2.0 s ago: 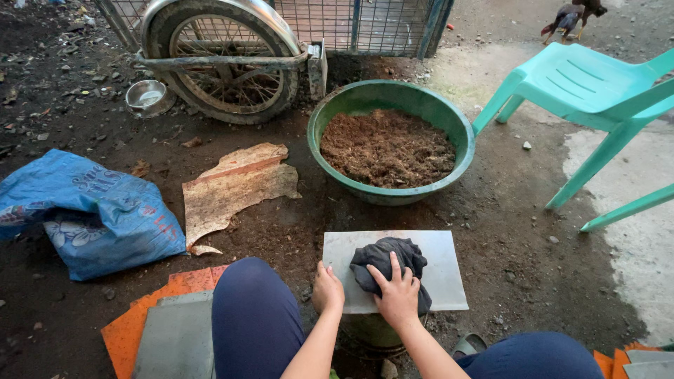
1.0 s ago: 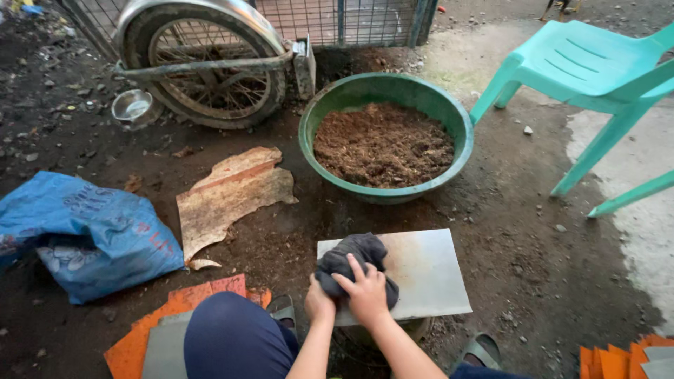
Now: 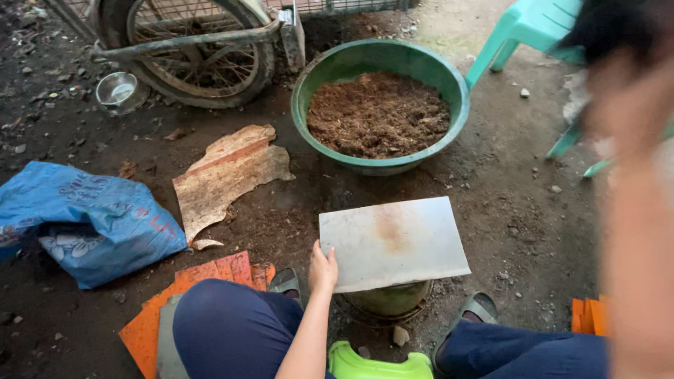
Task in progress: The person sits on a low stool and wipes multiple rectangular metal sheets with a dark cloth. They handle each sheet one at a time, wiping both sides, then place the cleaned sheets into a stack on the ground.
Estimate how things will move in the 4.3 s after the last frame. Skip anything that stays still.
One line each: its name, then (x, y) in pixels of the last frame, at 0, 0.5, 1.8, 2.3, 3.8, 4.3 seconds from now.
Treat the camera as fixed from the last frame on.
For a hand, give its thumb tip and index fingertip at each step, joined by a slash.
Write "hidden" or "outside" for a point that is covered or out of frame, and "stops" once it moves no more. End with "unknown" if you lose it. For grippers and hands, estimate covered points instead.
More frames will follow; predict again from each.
dark cloth: (458, 226) (408, 226) (408, 226) (410, 223) (409, 201) (492, 233)
left hand: (332, 240)/(314, 232) (333, 243)/(316, 236) (334, 239)/(318, 229) (331, 236)/(321, 232) (340, 229)/(338, 222) (323, 224)/(326, 219)

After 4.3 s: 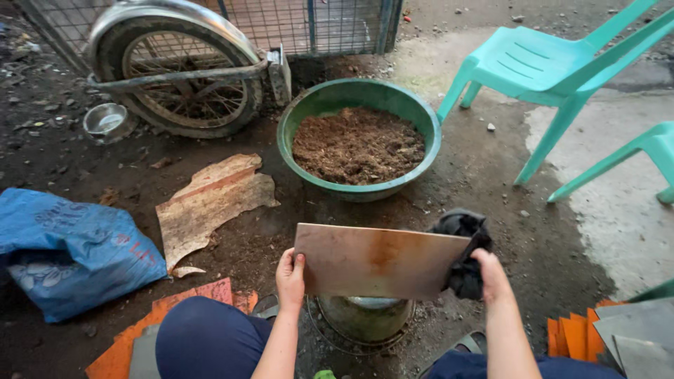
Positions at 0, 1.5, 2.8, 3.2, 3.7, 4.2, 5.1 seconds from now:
dark cloth: (464, 251) (453, 206) (436, 225) (449, 268) (325, 268) (451, 253) (450, 266)
rust-stained metal sheet: (381, 262) (357, 217) (342, 239) (357, 272) (361, 273) (359, 275) (351, 266)
left hand: (304, 245)/(307, 241) (313, 191)/(315, 189) (283, 227)/(302, 224) (307, 267)/(307, 256) (288, 274)/(286, 278) (285, 264)/(287, 273) (350, 323)/(352, 324)
right hand: (470, 241)/(461, 233) (483, 178)/(482, 175) (449, 247)/(435, 232) (468, 255)/(453, 240) (325, 284)/(313, 252) (454, 240)/(453, 218) (465, 265)/(480, 242)

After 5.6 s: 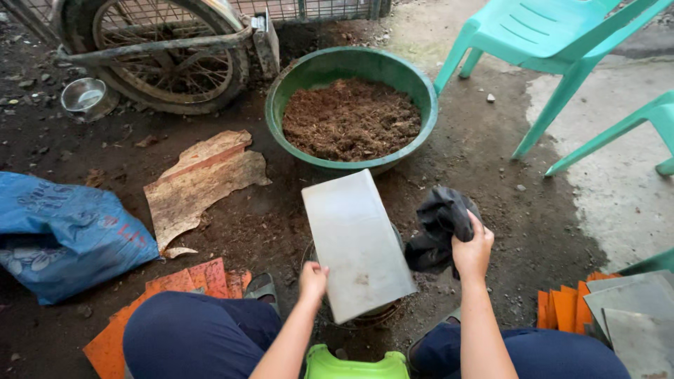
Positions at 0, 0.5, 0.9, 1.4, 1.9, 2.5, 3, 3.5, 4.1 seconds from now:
dark cloth: (442, 230) (437, 212) (347, 251) (446, 216) (395, 246) (460, 218) (338, 177) (406, 216) hidden
rust-stained metal sheet: (357, 245) (359, 265) (363, 263) (345, 251) (341, 249) (312, 217) (315, 218) (280, 200) (414, 205)
left hand: (332, 260)/(324, 260) (319, 255)/(315, 247) (298, 246)/(294, 255) (285, 252)/(284, 267) (280, 256)/(279, 262) (254, 232)/(261, 226) (254, 238)/(258, 235) (215, 235)/(223, 235) (307, 225)/(322, 217)
right hand: (456, 230)/(471, 207) (444, 228)/(459, 202) (357, 259)/(337, 243) (449, 233)/(446, 206) (390, 257)/(374, 235) (467, 218)/(482, 197) (359, 212)/(336, 179) (410, 221)/(423, 204) (425, 254)/(419, 238)

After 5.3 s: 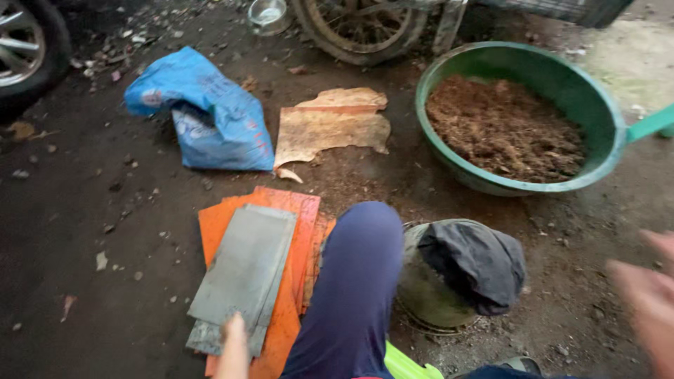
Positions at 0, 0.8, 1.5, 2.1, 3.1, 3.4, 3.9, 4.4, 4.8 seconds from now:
dark cloth: (474, 263) (471, 256) (599, 282) (441, 252) (523, 248) (586, 252) (534, 283) (581, 309) (578, 307)
grey metal sheet: (242, 267) (222, 244) (461, 189) (490, 252) (486, 249) (493, 255) (495, 259) (499, 265) (496, 274)
left hand: (243, 306)/(237, 314) (211, 277)/(203, 271) (368, 214)/(368, 202) (401, 255)/(403, 246) (397, 231)/(390, 228) (400, 225)/(394, 226) (407, 218)/(399, 205) (459, 280)/(454, 287) (473, 316)/(465, 308)

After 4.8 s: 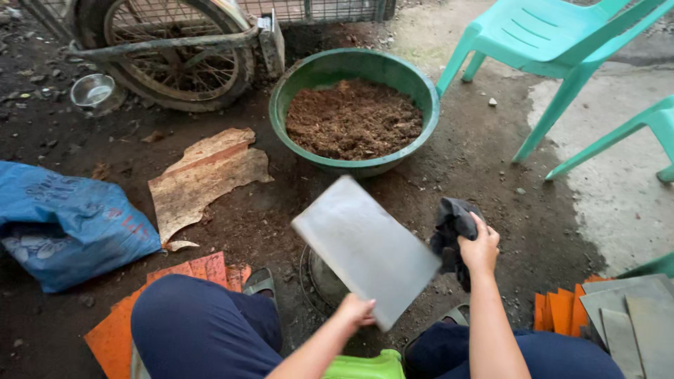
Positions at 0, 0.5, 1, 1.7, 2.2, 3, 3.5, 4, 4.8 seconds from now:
dark cloth: (456, 239) (412, 214) (415, 227) (326, 234) (431, 205) (449, 201) (382, 177) (415, 236) (435, 231)
grey metal sheet: (365, 251) (347, 254) (344, 250) (353, 253) (352, 253) (355, 231) (336, 209) (337, 213) (362, 244)
left hand: (383, 291)/(378, 287) (312, 267)/(301, 272) (312, 259)/(303, 252) (284, 248)/(277, 253) (288, 246)/(280, 248) (298, 201)/(299, 198) (289, 195)/(289, 189) (270, 196)/(271, 188) (289, 239)/(302, 237)
right hand: (459, 232)/(474, 204) (412, 241)/(414, 208) (407, 245)/(405, 220) (323, 244)/(309, 225) (432, 207)/(430, 187) (454, 203)/(453, 175) (388, 196)/(375, 168) (405, 222)/(409, 205) (438, 236)/(431, 216)

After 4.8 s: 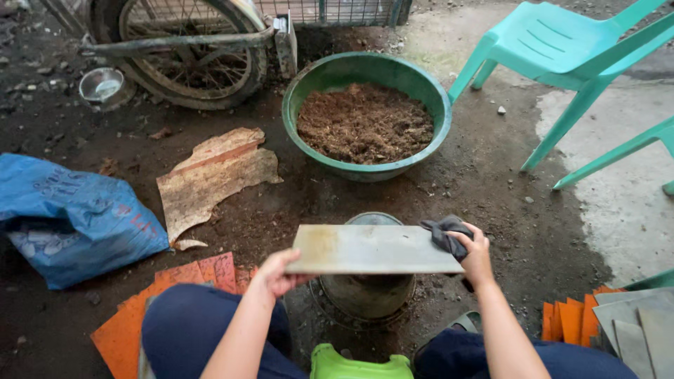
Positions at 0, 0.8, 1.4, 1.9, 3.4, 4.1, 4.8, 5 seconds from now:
dark cloth: (450, 238) (340, 250) (431, 212) (450, 246) (342, 271) (415, 244) (463, 244) (470, 224)
grey metal sheet: (376, 249) (372, 256) (370, 258) (373, 250) (374, 245) (437, 251) (439, 247) (412, 241)
left hand: (303, 242)/(316, 240) (305, 247)/(308, 251) (313, 245)/(312, 252) (316, 234)/(304, 234) (326, 280)/(329, 273) (368, 239)/(363, 231) (427, 232)/(419, 224) (368, 232)/(363, 224)
right hand: (452, 243)/(446, 223) (336, 261)/(330, 233) (434, 230)/(433, 206) (454, 262)/(451, 237) (345, 286)/(329, 259) (411, 256)/(410, 232) (468, 234)/(487, 213) (479, 223)/(496, 198)

